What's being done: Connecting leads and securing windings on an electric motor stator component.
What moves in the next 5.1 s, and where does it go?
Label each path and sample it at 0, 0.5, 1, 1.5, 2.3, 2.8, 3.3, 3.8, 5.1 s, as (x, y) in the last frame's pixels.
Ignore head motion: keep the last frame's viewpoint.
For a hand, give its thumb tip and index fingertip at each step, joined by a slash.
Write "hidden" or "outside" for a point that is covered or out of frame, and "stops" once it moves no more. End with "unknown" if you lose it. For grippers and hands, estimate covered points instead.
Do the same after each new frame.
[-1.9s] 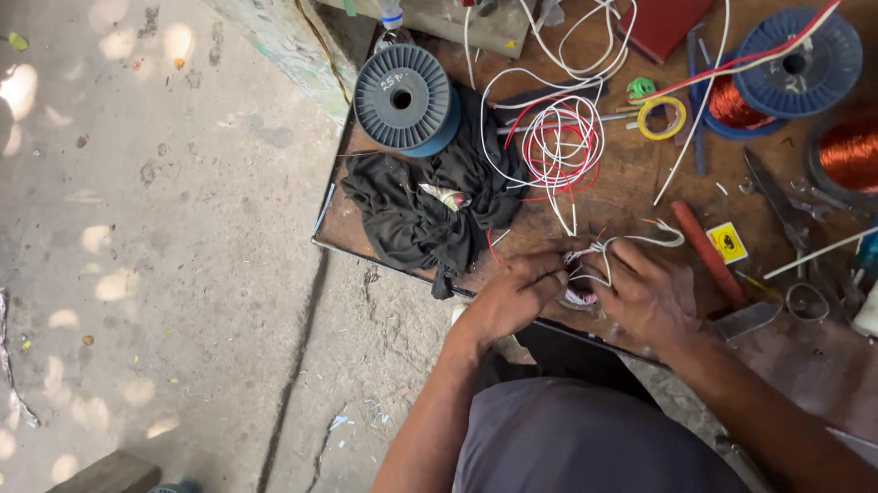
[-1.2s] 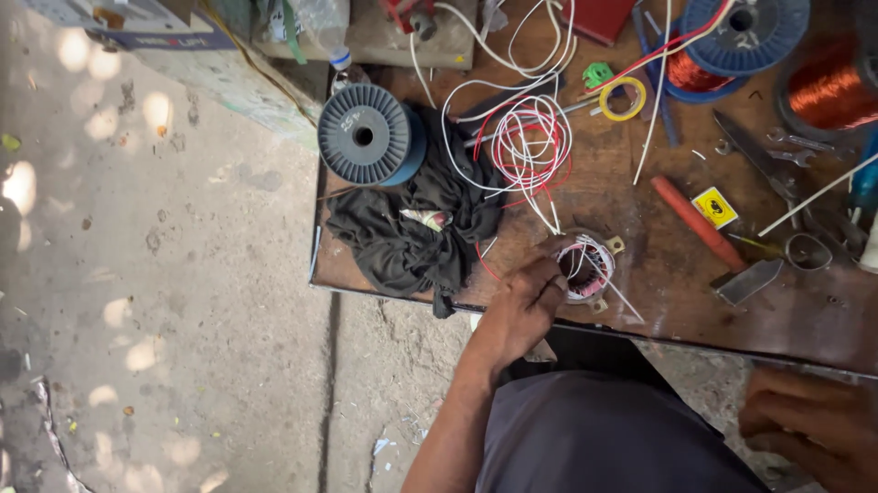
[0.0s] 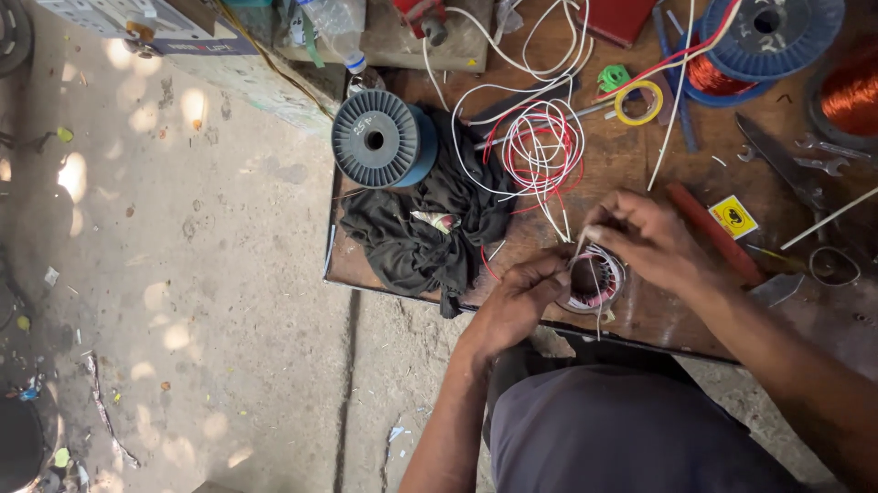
round motor stator: (590, 278) (587, 280) (589, 271) (592, 267) (591, 260) (595, 272) (591, 271) (592, 277) (588, 282)
white lacing string with wire needle: (593, 271) (600, 283) (601, 274) (607, 269) (603, 267) (606, 224) (601, 221) (603, 203) (604, 300)
left hand: (565, 282)/(572, 285) (564, 269)/(579, 272) (557, 269)/(567, 280) (619, 196)/(624, 207) (581, 250)/(589, 269) (630, 148)/(630, 169) (626, 161)/(615, 181) (611, 149)/(619, 112) (574, 265)/(583, 250)
right hand: (593, 233)/(592, 224) (612, 279)/(600, 259) (601, 257)/(605, 244) (602, 256)/(607, 246) (606, 258)/(603, 242) (606, 265)/(611, 256) (606, 270)/(609, 258) (606, 269)/(607, 258) (613, 341)/(614, 325)

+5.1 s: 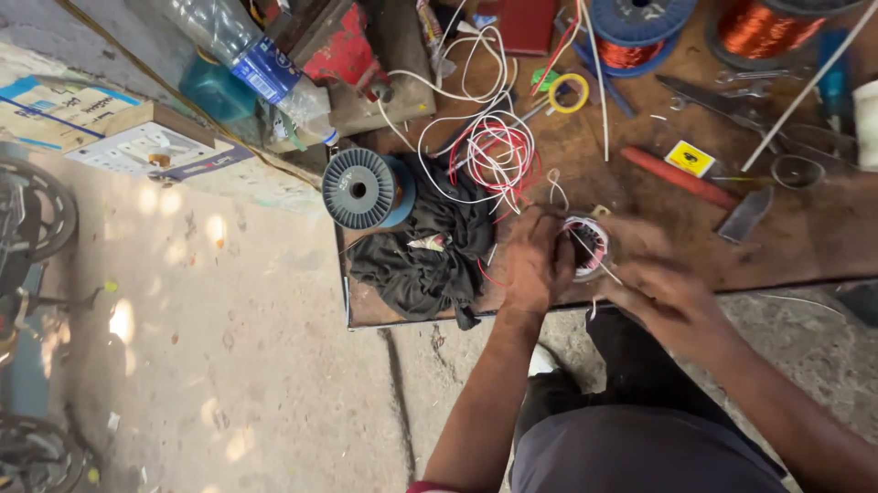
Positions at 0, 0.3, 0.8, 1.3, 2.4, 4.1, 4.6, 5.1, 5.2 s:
round motor stator: (579, 249) (576, 249) (569, 252) (574, 260) (562, 254) (554, 250) (550, 250) (576, 251) (576, 251)
white lacing string with wire needle: (598, 262) (640, 322) (600, 294) (584, 306) (569, 260) (650, 314) (713, 311) (676, 325) (631, 309)
left hand: (563, 239)/(564, 222) (555, 236)/(553, 226) (550, 234)/(547, 223) (559, 243)/(551, 236) (570, 285)/(574, 283) (571, 269)/(577, 285) (579, 275)/(576, 286) (604, 311)/(577, 313) (611, 312)/(591, 307)
right hand: (618, 294)/(615, 282) (730, 369)/(721, 376) (622, 329)/(619, 331) (615, 329)/(610, 352) (594, 258)/(595, 219) (741, 352)/(740, 346) unknown

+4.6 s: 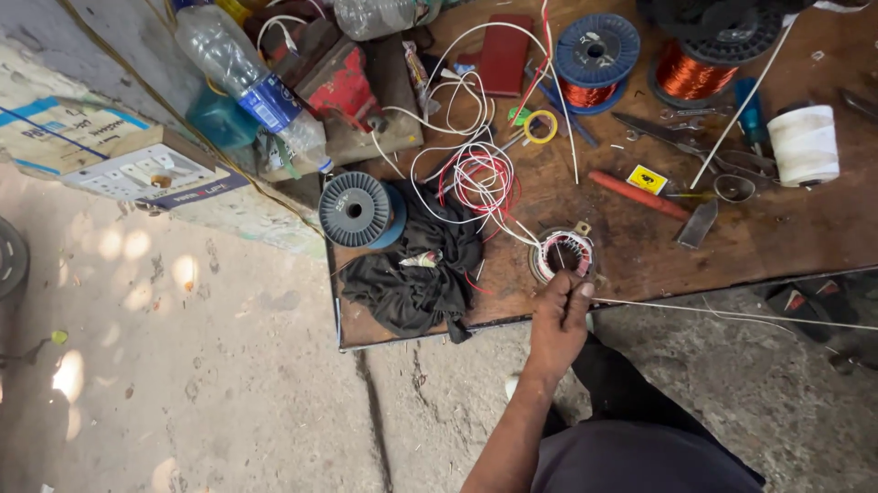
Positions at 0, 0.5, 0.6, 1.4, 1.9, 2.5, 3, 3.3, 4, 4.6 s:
round motor stator: (564, 257) (588, 258) stops
white lacing string with wire needle: (713, 312) (678, 332) (636, 318) (656, 339) (636, 343) (735, 341) (691, 252) (663, 242) (655, 242) (641, 225)
left hand: (589, 284)/(586, 295) (613, 318)/(588, 320) (620, 318)/(601, 314) (633, 318)/(634, 305) (633, 312)/(632, 308) (627, 296)/(622, 303) (599, 287)/(599, 290) (594, 286)/(595, 289) (593, 281)/(589, 280) (597, 273)/(584, 267)

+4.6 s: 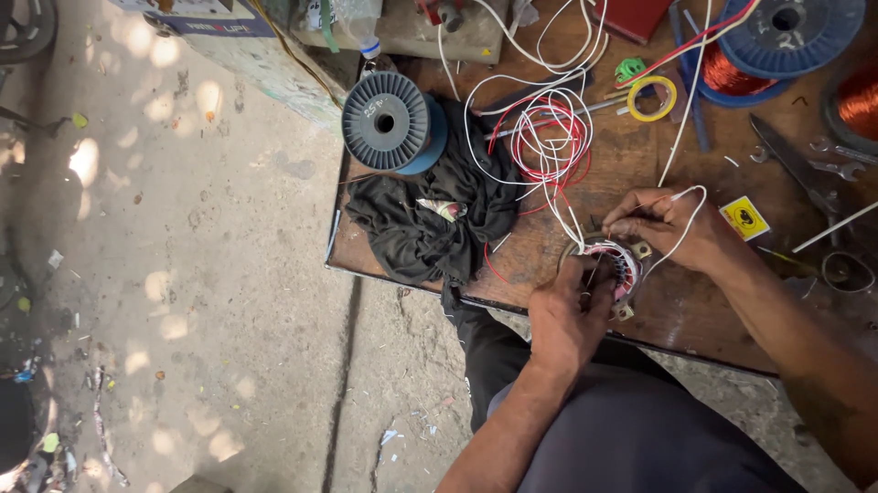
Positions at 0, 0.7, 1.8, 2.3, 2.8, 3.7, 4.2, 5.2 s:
round motor stator: (605, 273) (611, 268) (610, 281) (633, 278) (633, 276) (615, 255) (614, 253) (604, 258)
white lacing string with wire needle: (683, 236) (689, 250) (676, 264) (734, 279) (689, 277) (656, 245) (644, 251) (721, 289)
left hand: (609, 281)/(597, 270) (607, 277)/(603, 271) (578, 276)/(590, 288) (615, 282)/(626, 281) (611, 261)/(611, 216) (601, 254)/(601, 234) (598, 257)/(604, 234) (582, 253)/(585, 233)
right hand: (616, 230)/(610, 224) (625, 252)/(628, 217) (700, 299)/(697, 269) (650, 320)/(657, 281) (687, 232)/(663, 237) (645, 198)/(625, 194) (625, 193)/(608, 199) (737, 331)/(735, 319)

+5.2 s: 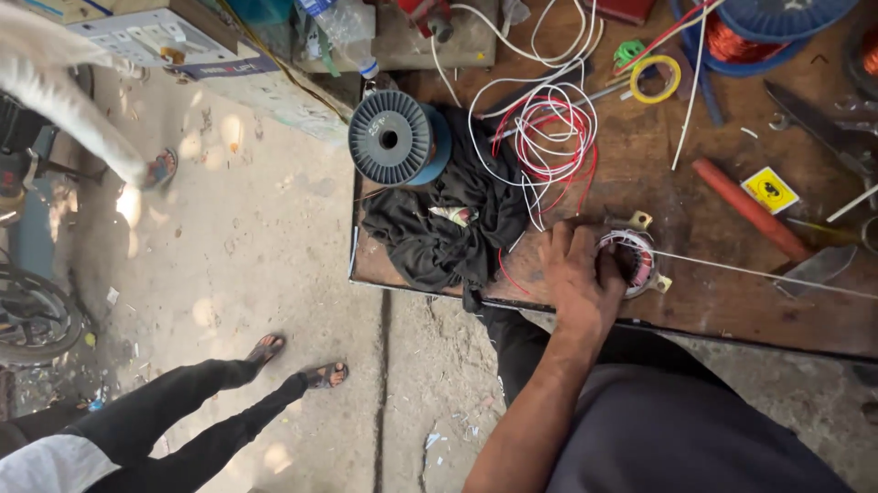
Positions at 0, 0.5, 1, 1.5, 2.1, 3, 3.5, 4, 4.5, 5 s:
round motor stator: (626, 262) (633, 257) (630, 286) (630, 285) (625, 283) (630, 280) (629, 303) (606, 282) (620, 315) (612, 323)
white lacing string with wire needle: (761, 274) (682, 273) (638, 326) (635, 325) (632, 313) (634, 317) (636, 336) (628, 347) (616, 313) (610, 319)
red-handled hammer: (763, 220) (763, 220) (763, 220) (763, 220) (763, 220) (763, 220) (763, 220) (763, 220) (775, 223) (716, 264)
left hand: (604, 256)/(604, 236) (610, 254)/(610, 234) (606, 278)/(605, 259) (612, 272)/(610, 252) (608, 271)/(604, 253) (609, 267)/(610, 250) (616, 281)/(594, 252) (616, 329)/(617, 326) (605, 344)/(628, 346) (614, 339)/(624, 345)
right hand: (785, 317)/(782, 304) (673, 297)/(685, 234) (662, 314)/(685, 284) (656, 293)/(661, 286) (629, 334)/(652, 314) (665, 313)/(651, 325) (628, 369)/(632, 365) (690, 379)/(690, 362) (790, 258)/(793, 215) (747, 292)/(680, 245)

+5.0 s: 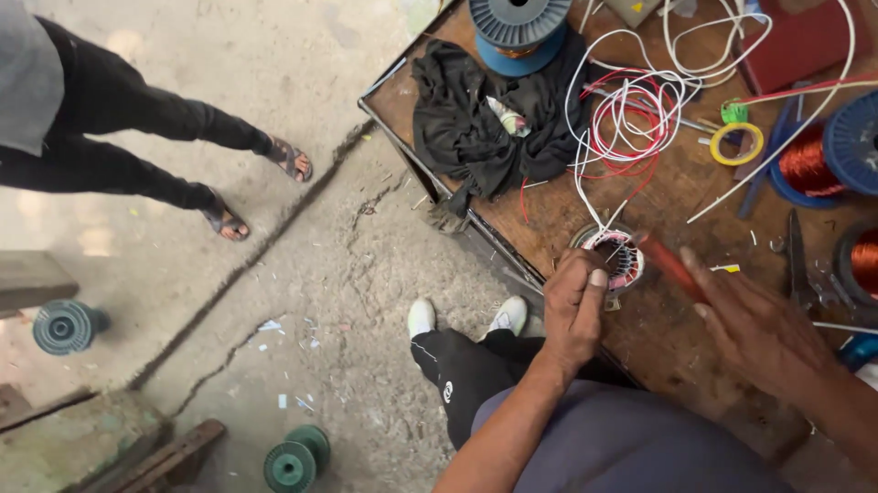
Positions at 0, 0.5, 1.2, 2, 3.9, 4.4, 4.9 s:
round motor stator: (610, 259) (605, 253) (610, 252) (596, 217) (604, 219) (574, 239) (568, 234)
white lacing string with wire needle: (612, 255) (607, 253) (612, 250) (588, 226) (587, 225) (560, 243) (553, 234)
red-handled hammer: (690, 285) (667, 275) (715, 268) (735, 239) stops
left hand: (602, 271)/(603, 282) (604, 273)/(602, 284) (603, 269)/(602, 279) (582, 248)/(570, 243) (570, 247)/(563, 248) (533, 268)/(523, 266) (526, 261)/(523, 258)
right hand: (695, 316)/(689, 248) (686, 310)/(667, 247) (704, 296)/(721, 233) (617, 227)/(629, 213) unknown

